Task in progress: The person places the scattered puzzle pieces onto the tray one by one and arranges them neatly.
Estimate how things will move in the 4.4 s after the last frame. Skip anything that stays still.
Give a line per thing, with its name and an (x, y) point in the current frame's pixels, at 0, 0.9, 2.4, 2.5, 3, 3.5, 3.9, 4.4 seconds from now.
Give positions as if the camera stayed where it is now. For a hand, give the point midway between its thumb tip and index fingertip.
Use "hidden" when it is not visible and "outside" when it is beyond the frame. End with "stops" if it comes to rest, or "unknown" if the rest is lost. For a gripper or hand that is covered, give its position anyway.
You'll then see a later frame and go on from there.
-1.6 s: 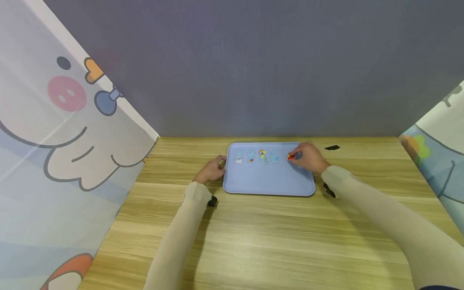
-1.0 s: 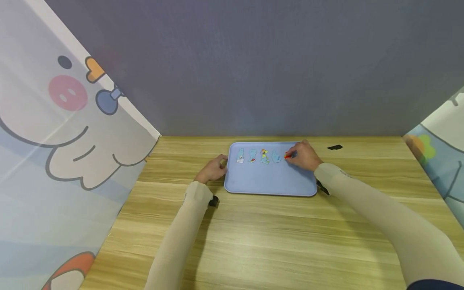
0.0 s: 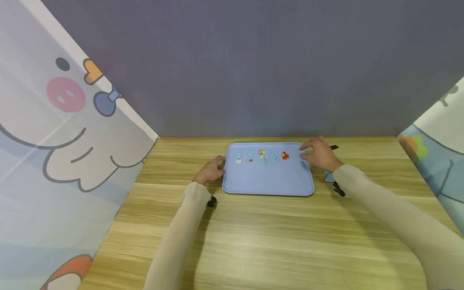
light blue triangular puzzle piece: (329, 178) (329, 178) (333, 176) (333, 176) (332, 172) (314, 170) (297, 168) (278, 169)
right hand: (304, 153) (326, 171) (335, 178) (335, 178) (333, 176) (315, 172) (297, 171) (278, 172)

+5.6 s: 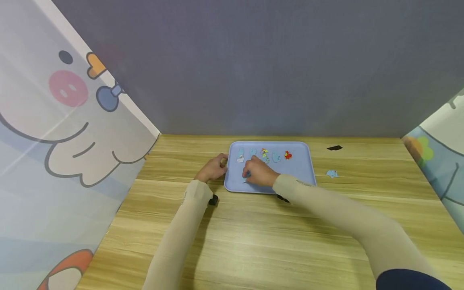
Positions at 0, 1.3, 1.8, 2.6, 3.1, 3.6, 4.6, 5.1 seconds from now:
light blue spotted puzzle piece: (332, 173) (332, 173) (332, 173) (332, 173) (333, 174) (332, 174) (303, 173) (280, 176)
right hand: (245, 183) (254, 176) (279, 168) (322, 174) (333, 176) (334, 176) (303, 176) (280, 181)

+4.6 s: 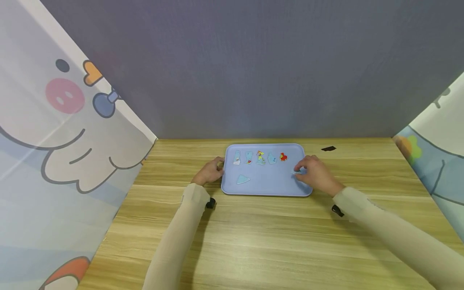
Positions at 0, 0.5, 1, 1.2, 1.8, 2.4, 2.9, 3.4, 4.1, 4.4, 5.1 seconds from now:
light blue spotted puzzle piece: (297, 173) (275, 177) (262, 179) stops
right hand: (298, 176) (276, 181) (262, 184) (261, 183) (260, 182) (270, 172) (298, 156) (318, 152) (328, 149) stops

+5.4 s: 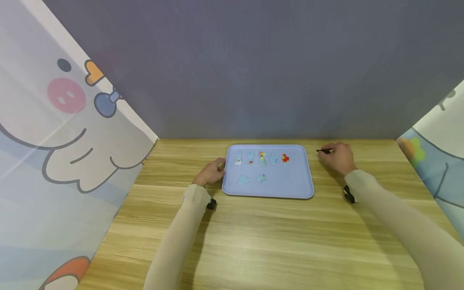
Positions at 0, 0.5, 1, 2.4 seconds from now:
black puzzle piece: (325, 151) (299, 158) (280, 170) (277, 176)
right hand: (325, 150) (298, 162) (279, 175) (279, 180)

